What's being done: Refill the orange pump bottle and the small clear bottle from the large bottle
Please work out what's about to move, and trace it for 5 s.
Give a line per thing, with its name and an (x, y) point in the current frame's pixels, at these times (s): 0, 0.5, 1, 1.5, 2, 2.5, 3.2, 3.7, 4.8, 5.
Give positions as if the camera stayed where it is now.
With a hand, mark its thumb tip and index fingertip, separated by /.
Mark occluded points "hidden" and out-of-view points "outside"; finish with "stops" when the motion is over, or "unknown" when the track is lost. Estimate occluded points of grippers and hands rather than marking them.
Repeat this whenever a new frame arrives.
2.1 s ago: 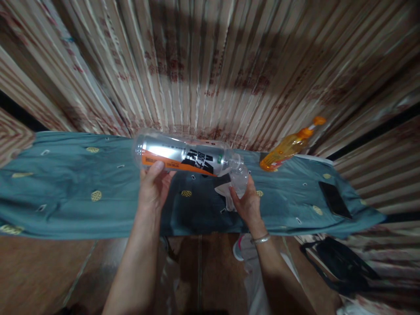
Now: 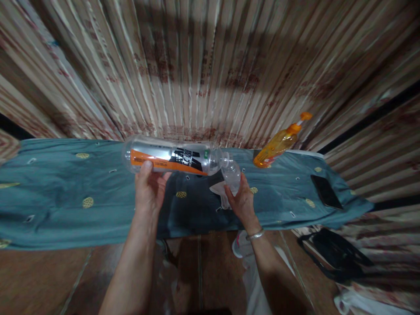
left hand: (151, 159)/(154, 156) (151, 158)/(156, 157) (161, 163)/(156, 161) (161, 159)/(156, 160) (161, 158)/(157, 158) (163, 159)/(157, 157) (164, 157)/(157, 156) (163, 157)/(158, 154) stops

